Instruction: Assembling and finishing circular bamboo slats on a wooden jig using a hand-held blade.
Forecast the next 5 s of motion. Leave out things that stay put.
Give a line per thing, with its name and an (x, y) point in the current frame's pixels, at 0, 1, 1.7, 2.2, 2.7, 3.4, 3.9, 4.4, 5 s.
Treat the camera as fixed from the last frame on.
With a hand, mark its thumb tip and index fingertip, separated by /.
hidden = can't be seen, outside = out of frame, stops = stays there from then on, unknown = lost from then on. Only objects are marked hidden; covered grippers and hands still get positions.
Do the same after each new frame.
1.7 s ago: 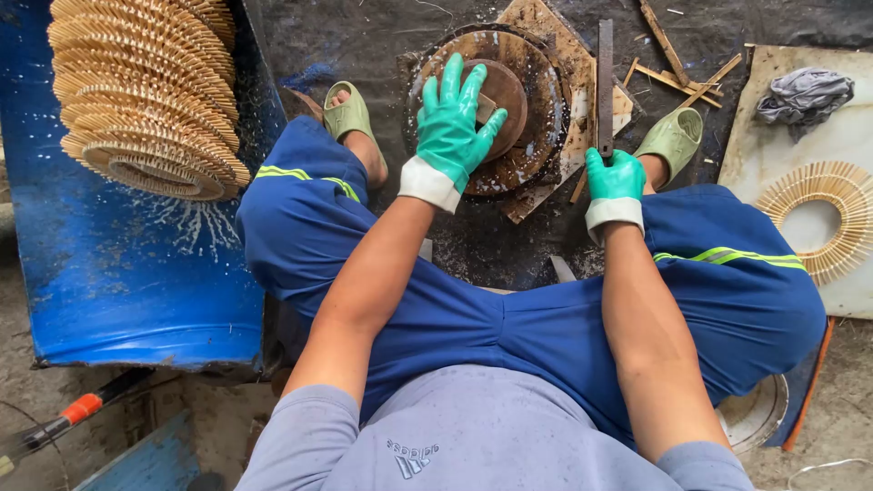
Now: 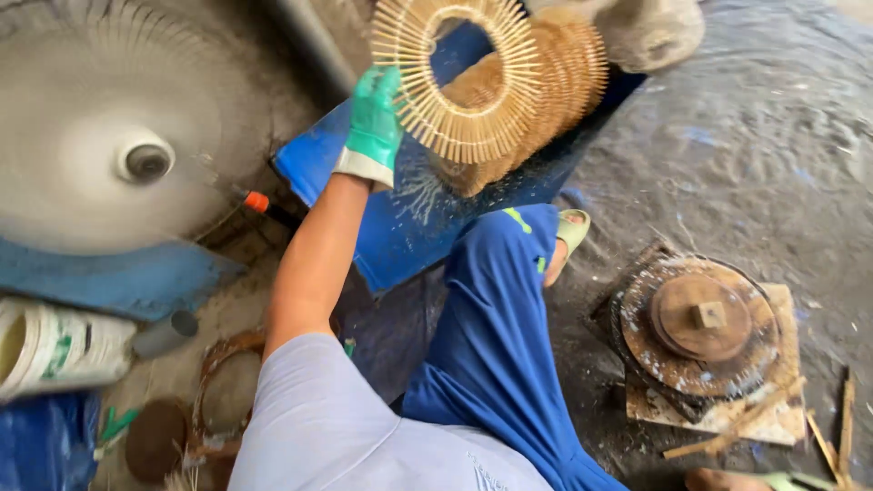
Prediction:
spoked bamboo ring: (457, 68) (724, 285) (720, 282) (709, 284) (717, 288) (716, 289) (711, 283) (710, 290) (703, 304)
long metal blade: hidden (849, 386) (819, 375) (828, 373) (831, 368) (847, 374) (808, 339) (793, 344) outside
round wooden turntable jig: (700, 322) (700, 322) (700, 322) (700, 322) (748, 303) (750, 310) (749, 309) (744, 321) (734, 325)
left hand: (392, 73)/(398, 67) (696, 339)/(710, 314) (698, 332)/(707, 325) (637, 245)/(630, 199) (707, 327)/(751, 277) (699, 332)/(758, 280) (701, 328)/(769, 285) (702, 320)/(772, 293) (693, 323)/(743, 294)

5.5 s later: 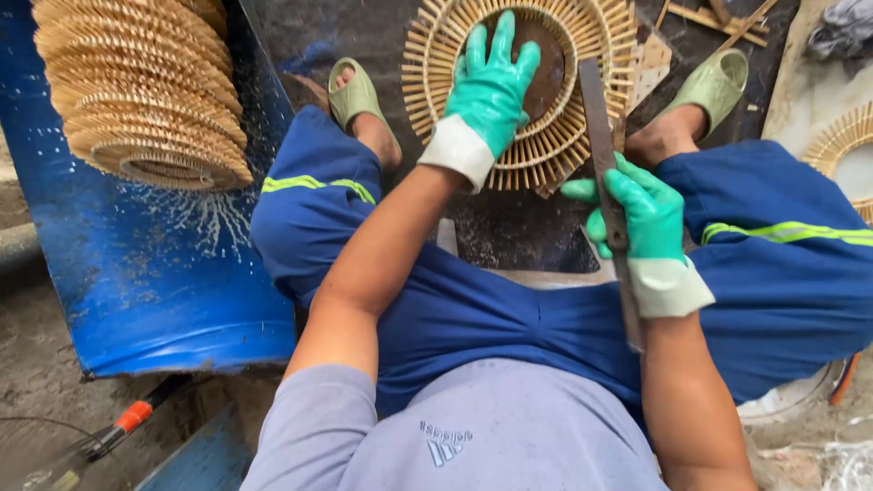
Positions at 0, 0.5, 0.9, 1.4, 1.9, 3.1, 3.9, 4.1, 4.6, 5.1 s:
spoked bamboo ring: (518, 71) (519, 66) (518, 66) (517, 65) (519, 74) (519, 68) (506, 73) (500, 73) (505, 66) (505, 64)
long metal blade: (610, 205) (625, 240) (631, 237) (622, 233) (616, 207) (619, 234) (739, 208) (703, 217) (683, 226) (677, 225)
round wooden turntable jig: (537, 74) (537, 72) (540, 73) (536, 66) (536, 77) (537, 74) (522, 78) stops
left hand: (523, 120)/(533, 46) (522, 115)/(530, 39) (523, 116)/(532, 41) (519, 121)/(539, 63) (524, 125)/(525, 48) (520, 129)/(529, 59) (509, 124)/(499, 39) (509, 121)/(502, 39) (500, 121)/(516, 44) (496, 107)/(524, 52)
right hand: (625, 175)/(617, 148) (645, 206)/(636, 178) (638, 218)/(631, 190) (636, 209)/(621, 191) (631, 180)/(625, 156) (636, 208)/(620, 195) (688, 188)/(682, 167) (635, 174)/(642, 157) (608, 172)/(603, 165) (612, 170)/(604, 166)

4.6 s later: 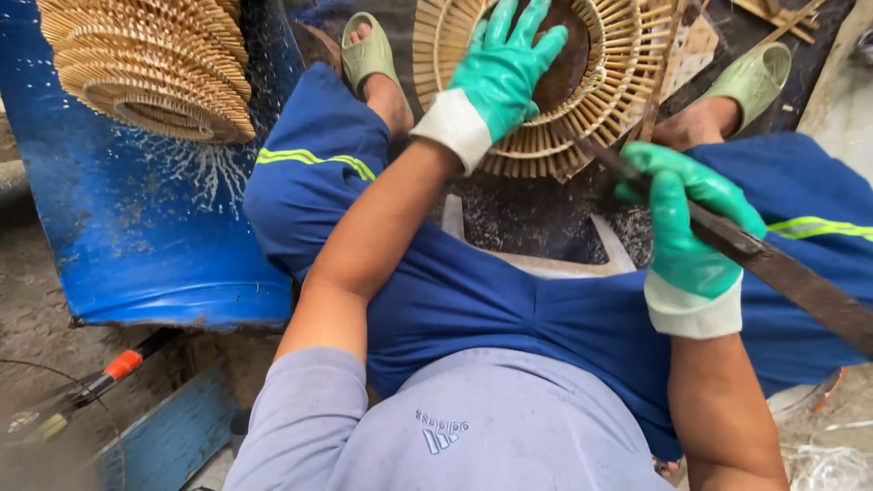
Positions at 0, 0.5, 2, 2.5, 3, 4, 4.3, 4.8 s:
spoked bamboo ring: (542, 52) (541, 50) (546, 66) (544, 61) (543, 64) (546, 74) (549, 68) (546, 79)
long metal blade: (730, 239) (724, 239) (776, 238) (668, 247) (665, 243) (663, 250) (666, 233) (709, 87)
round wooden turntable jig: (558, 63) (557, 62) (564, 73) (566, 67) (563, 60) (566, 74) (569, 77) (535, 86)
left hand: (530, 110)/(555, 29) (527, 95)/(563, 37) (546, 117)/(563, 36) (551, 118)/(570, 44) (546, 117)/(573, 54) (553, 121)/(571, 62) (538, 112)/(561, 42) (463, 73)/(463, 50)
right hand: (650, 176)/(646, 167) (655, 173)/(646, 168) (702, 176)/(688, 171) (660, 200)/(642, 181) (663, 205)/(638, 192) (664, 206)/(634, 199) (663, 204)/(634, 194) (683, 103)/(713, 80)

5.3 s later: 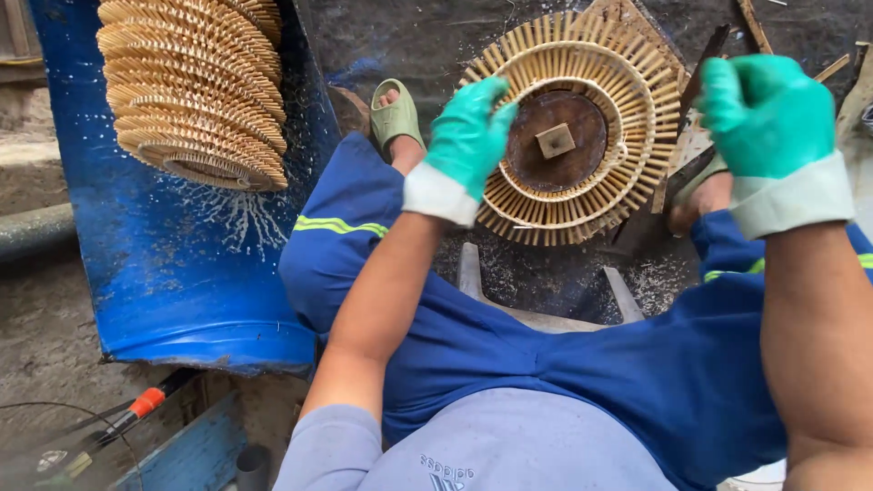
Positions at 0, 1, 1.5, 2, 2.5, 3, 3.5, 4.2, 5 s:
spoked bamboo ring: (567, 130) (530, 137) (524, 125) (531, 139) (538, 146) (536, 161) (545, 153) (552, 170) (542, 161)
round wooden turntable jig: (555, 139) (521, 143) (517, 130) (531, 146) (531, 155) (537, 178) (545, 163) (544, 182) (537, 172)
left hand: (507, 105)/(500, 83) (460, 94)/(455, 75) (479, 164)/(456, 117) (528, 152)/(499, 88) (506, 149)/(483, 111) (566, 154)/(546, 56) (563, 140)/(545, 55) (474, 143)/(454, 100) (459, 165)/(430, 147)
right hand: (703, 79)/(706, 97) (650, 88)/(651, 107) (680, 65)/(700, 93) (583, 65)/(613, 80) (696, 42)/(712, 61) (587, 95)/(619, 109) (591, 86)/(627, 93) (675, 134)/(696, 144) (654, 97)/(659, 96)

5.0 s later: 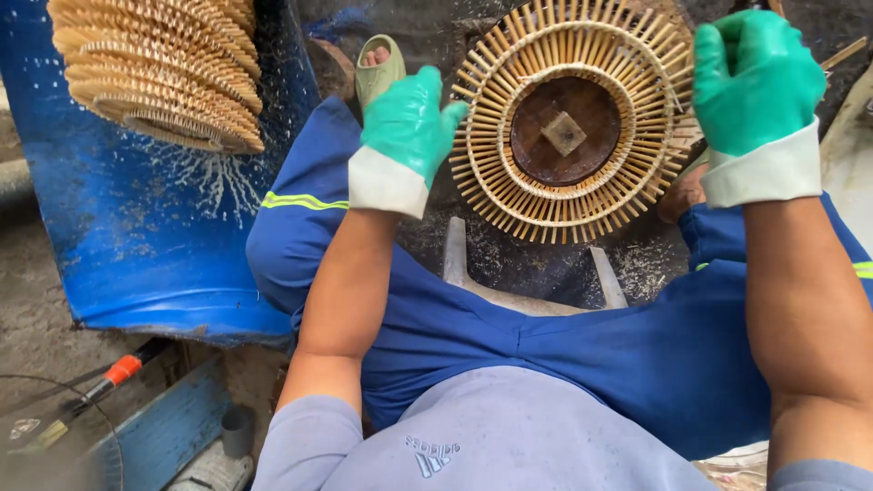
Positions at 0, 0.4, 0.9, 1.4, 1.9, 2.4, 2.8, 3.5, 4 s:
spoked bamboo ring: (570, 120) (578, 116) (596, 116) (609, 111) (600, 114) (596, 100) (617, 99) (600, 91) (596, 89)
long metal blade: (758, 14) (758, 14) (758, 14) (758, 14) (758, 14) hidden hidden (739, 113) (738, 114)
round wooden turntable jig: (563, 132) (574, 126) (584, 124) (599, 116) (590, 118) (588, 107) (609, 102) (606, 96) (604, 95)
left hand: (478, 117)/(448, 94) (528, 115)/(546, 56) (546, 82)/(544, 55) (555, 80)/(545, 55) (528, 91)/(524, 80) (505, 85)/(471, 41) (519, 116)/(480, 51) (578, 127)/(583, 60) (584, 132)/(586, 46)
right hand: (709, 53)/(714, 52) (602, 70)/(638, 82) (736, 46)/(745, 51) (675, 150)/(689, 144) (747, 113)/(738, 113) (748, 107)/(742, 107) (747, 106)/(747, 97) (698, 123)/(716, 116) (696, 127)/(723, 112)

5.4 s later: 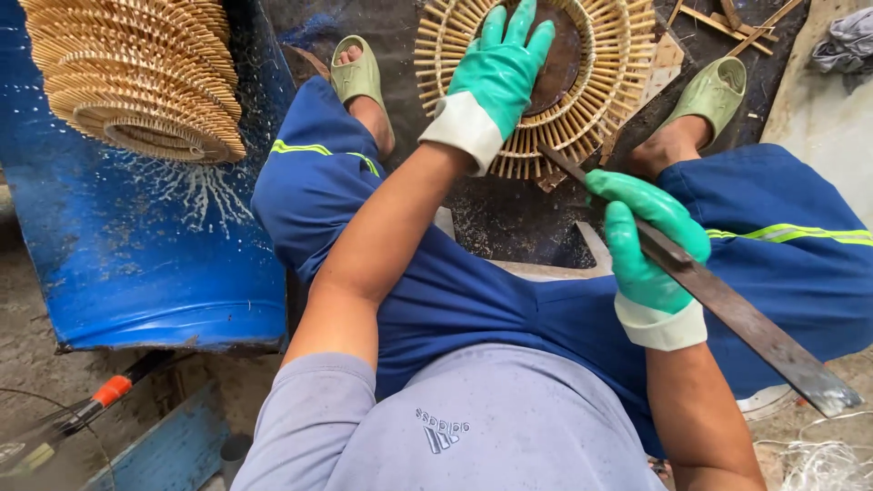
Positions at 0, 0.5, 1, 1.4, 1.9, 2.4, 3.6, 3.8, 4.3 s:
long metal blade: (678, 266) (696, 261) (702, 258) (653, 217) (635, 232) (633, 235) (631, 237) (627, 235) (622, 231)
left hand: (511, 68)/(544, 16) (530, 96)/(554, 29) (524, 83)/(560, 37) (541, 101)/(545, 17) (530, 90)/(550, 26) (538, 116)/(543, 31) (530, 116)/(537, 23) (521, 103)/(545, 29) (541, 103)/(538, 16)
right hand: (609, 199)/(608, 182) (625, 189)/(624, 175) (636, 195)/(633, 181) (661, 192)/(656, 158) (637, 204)/(622, 181) (636, 204)/(618, 184) (631, 204)/(608, 186) (627, 205)/(606, 187) (624, 200)/(607, 178)

